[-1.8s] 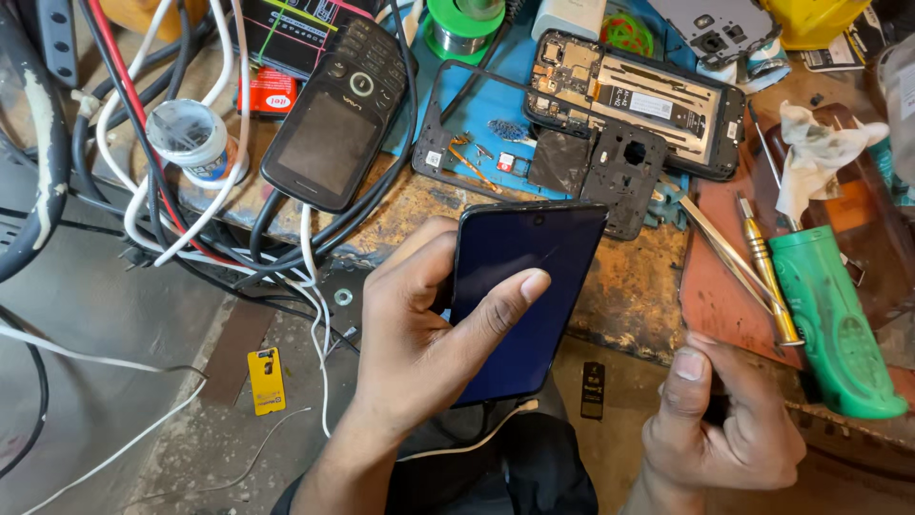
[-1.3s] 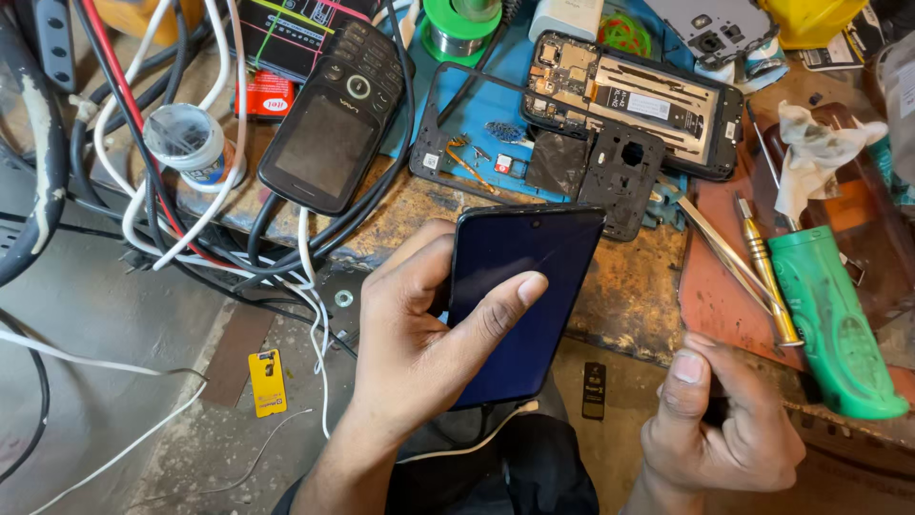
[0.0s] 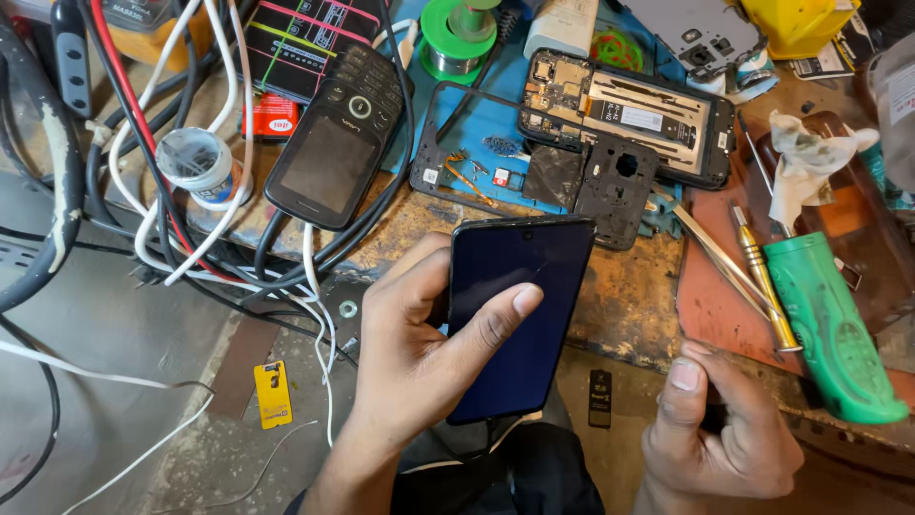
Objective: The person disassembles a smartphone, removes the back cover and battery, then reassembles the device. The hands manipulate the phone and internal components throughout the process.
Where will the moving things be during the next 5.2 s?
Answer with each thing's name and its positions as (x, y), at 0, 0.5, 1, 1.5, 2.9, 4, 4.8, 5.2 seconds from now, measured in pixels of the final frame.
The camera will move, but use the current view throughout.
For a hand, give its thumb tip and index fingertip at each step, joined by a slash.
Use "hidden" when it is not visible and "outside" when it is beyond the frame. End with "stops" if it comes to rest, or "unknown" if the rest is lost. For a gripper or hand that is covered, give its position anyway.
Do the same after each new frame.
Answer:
black touchscreen smartphone: (513, 318) (513, 322) (505, 324) (510, 319) (476, 335) (488, 338) (489, 342) (522, 324)
left hand: (529, 297)/(498, 295) (530, 297)/(500, 292) (520, 300)/(484, 298) (523, 301)/(499, 285) (479, 294)/(480, 264) (500, 307)/(496, 277) (505, 307)/(503, 284) (542, 281)/(533, 257)
right hand: (692, 364)/(700, 349) (745, 357)/(730, 319) (742, 347)/(733, 301) (640, 318)/(652, 289) (641, 316)/(659, 287) (644, 315)/(661, 286) (645, 321)/(658, 289) (549, 374)/(574, 299)

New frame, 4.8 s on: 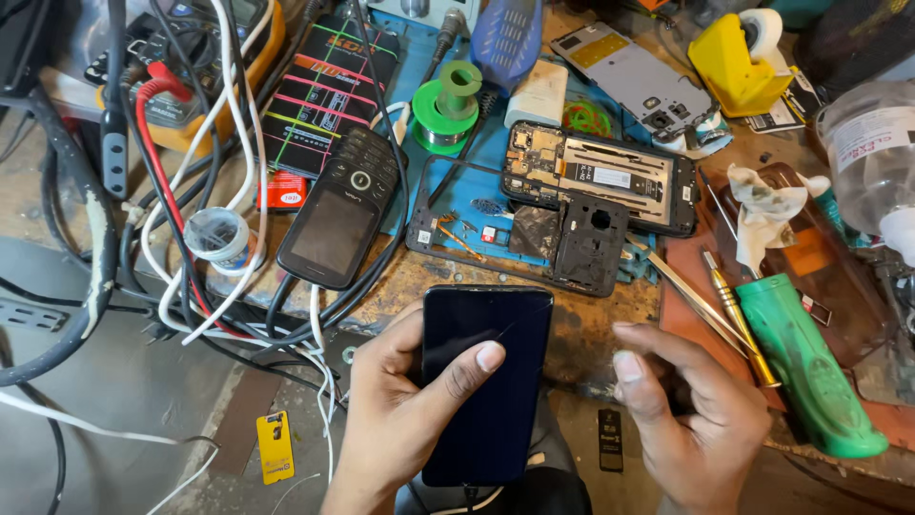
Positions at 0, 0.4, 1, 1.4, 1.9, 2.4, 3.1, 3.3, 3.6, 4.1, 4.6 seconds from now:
black touchscreen smartphone: (483, 385) (513, 367) (541, 343) (541, 350) (543, 342) (547, 349) (604, 371) (603, 378) (537, 355) (529, 316) (534, 297)
left hand: (495, 352)/(494, 330) (524, 330)/(517, 307) outside outside outside outside (624, 397)/(602, 335) (613, 405)/(595, 353) (555, 385)/(536, 329) (538, 313)/(531, 277) (538, 311)/(532, 260)
right hand: (626, 360)/(637, 329) (542, 413)/(563, 340) (561, 378)/(578, 321) (560, 383)/(577, 324) (562, 374)/(580, 319) (567, 379)/(582, 323) (618, 420)/(624, 375) (612, 428)/(623, 376) (565, 412)/(569, 357) (576, 360)/(579, 316) (583, 371)/(579, 320)

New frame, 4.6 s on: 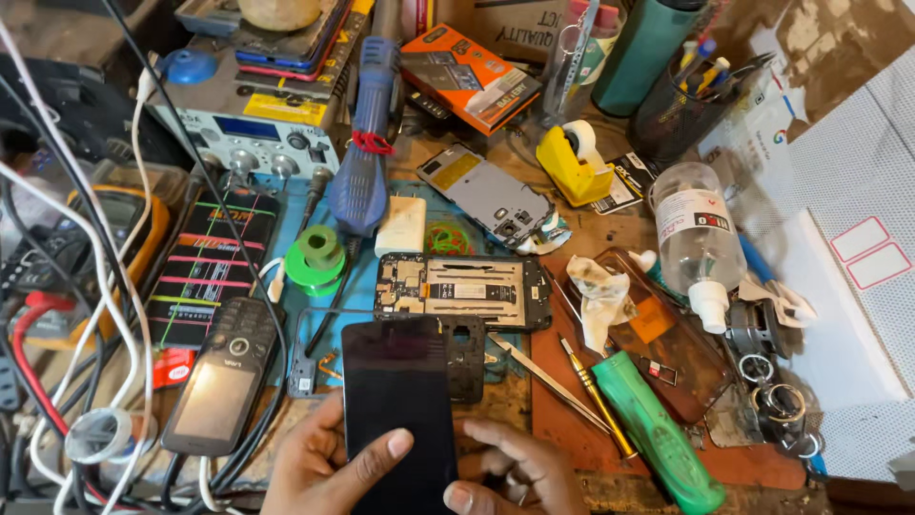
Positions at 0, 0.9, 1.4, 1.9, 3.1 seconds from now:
right hand: (460, 483)/(465, 420) (460, 482)/(465, 426) (459, 490)/(479, 435) (752, 409)/(755, 354) (589, 495)/(542, 437)

